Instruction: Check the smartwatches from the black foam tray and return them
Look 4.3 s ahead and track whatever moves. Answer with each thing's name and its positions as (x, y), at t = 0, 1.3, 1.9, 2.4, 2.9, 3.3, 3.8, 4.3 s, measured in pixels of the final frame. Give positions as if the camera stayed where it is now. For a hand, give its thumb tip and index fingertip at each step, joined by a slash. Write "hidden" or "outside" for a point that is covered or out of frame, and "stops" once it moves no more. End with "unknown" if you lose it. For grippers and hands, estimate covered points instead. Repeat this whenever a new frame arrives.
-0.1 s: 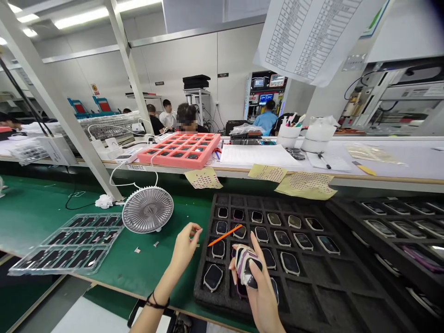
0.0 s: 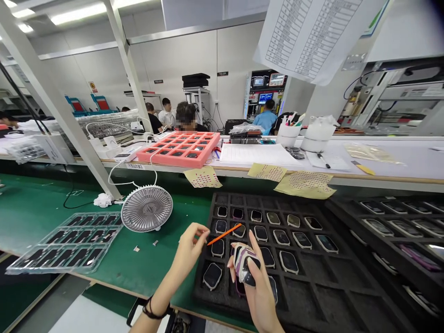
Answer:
stack of silver and purple smartwatches: (247, 265) (261, 267) (254, 272) (252, 271) (246, 264) stops
left hand: (207, 233)/(210, 236) (247, 282)/(249, 253) (251, 297)/(244, 254) (247, 292)/(244, 255) (222, 267)/(230, 246) (181, 239)/(181, 239) (182, 239)/(183, 242) (184, 253)/(184, 255)
right hand: (252, 254)/(252, 232) (267, 263)/(272, 242) (262, 267)/(264, 246) (258, 267)/(254, 246) (251, 258)/(252, 238) stops

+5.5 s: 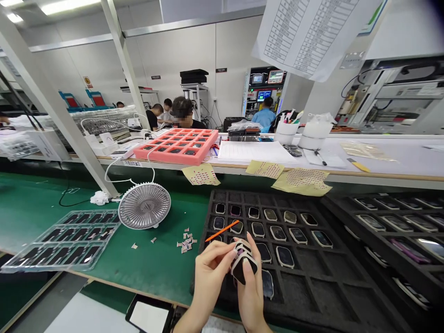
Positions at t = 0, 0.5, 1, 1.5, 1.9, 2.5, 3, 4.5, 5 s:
stack of silver and purple smartwatches: (243, 262) (260, 259) (278, 247) (275, 243) (278, 264) (276, 273) (297, 270) (298, 275) (298, 275)
left hand: (236, 253)/(239, 247) (251, 271)/(256, 253) (271, 267)/(274, 240) (267, 252)/(284, 228) (283, 280)/(289, 245) (277, 289)/(289, 259) (258, 254)/(251, 237) unknown
right hand: (247, 258)/(247, 238) (261, 258)/(267, 239) (278, 244)/(281, 223) (274, 244)/(276, 217) (283, 268)/(269, 250) (274, 277)/(265, 260) (291, 270)/(282, 253) (292, 277)/(286, 259) (293, 277)/(285, 259)

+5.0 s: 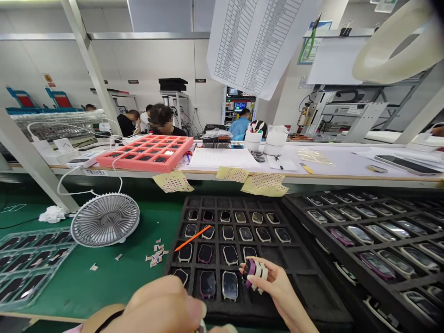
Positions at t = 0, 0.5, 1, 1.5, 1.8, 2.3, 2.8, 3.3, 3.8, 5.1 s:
stack of silver and purple smartwatches: (255, 274) (282, 273) (304, 268) (304, 266) (308, 270) (300, 245) hidden hidden hidden hidden
silver smartwatch: hidden (248, 311) (270, 279) (271, 287) (272, 293) (272, 293) (268, 283) (258, 290) stops
stack of three smartwatches, purple on top: hidden hidden hidden hidden hidden hidden hidden (211, 282) (212, 281) (246, 278)
right hand: (249, 277)/(246, 260) (275, 272)/(270, 256) (297, 268)/(291, 252) (299, 268)/(291, 250) (304, 269)/(291, 256) (299, 238)/(288, 237) (278, 265)/(268, 251) (283, 271)/(270, 260) (279, 263)/(265, 255) (285, 299)/(273, 280)

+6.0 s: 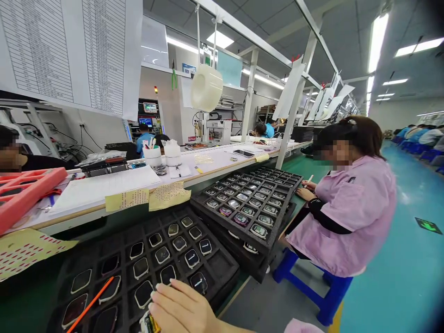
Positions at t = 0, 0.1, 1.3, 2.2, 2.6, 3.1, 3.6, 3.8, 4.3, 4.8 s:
right hand: (158, 332)/(149, 311) (158, 332)/(146, 311) outside outside outside/(80, 332) outside/(83, 329) outside outside outside outside

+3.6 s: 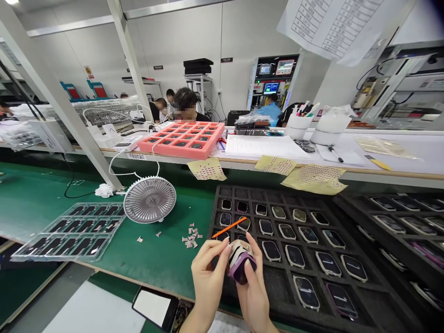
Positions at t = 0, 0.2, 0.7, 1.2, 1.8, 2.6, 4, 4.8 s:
stack of three smartwatches, purple on top: (241, 262) (241, 263) (243, 265) (236, 276) (241, 265) (240, 291) (241, 265) (254, 257)
left hand: (229, 249)/(232, 241) (229, 249)/(233, 242) (232, 253)/(238, 251) (222, 256)/(227, 248) (195, 246)/(199, 245) (229, 295)/(234, 296) (208, 242)/(215, 243) (241, 265)/(246, 251)
right hand: (248, 258)/(247, 237) (247, 261)/(247, 239) (248, 265)/(251, 241) (240, 269)/(239, 244) (247, 249)/(234, 232) (231, 267)/(214, 255) (244, 252)/(243, 231) (258, 257)/(266, 233)

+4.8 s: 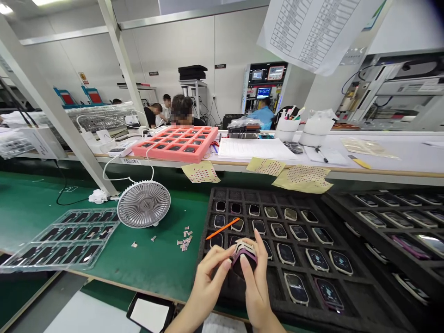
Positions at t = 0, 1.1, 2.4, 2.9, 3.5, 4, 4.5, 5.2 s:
stack of three smartwatches, purple on top: (245, 256) (269, 267) (424, 315) (442, 325) (434, 321) (421, 320) (423, 320) (405, 315)
left hand: (232, 264)/(237, 250) (261, 273)/(277, 252) (342, 283)/(341, 254) (356, 265)/(353, 249) (325, 262)/(323, 246) (335, 274)/(333, 255) (339, 322)/(349, 295) (320, 305)/(321, 279)
right hand: (248, 255)/(256, 232) (267, 268)/(277, 228) (420, 309)/(391, 284) (441, 318)/(408, 290) (430, 314)/(402, 289) (416, 311)/(389, 286) (412, 310)/(387, 287) (400, 310)/(375, 283)

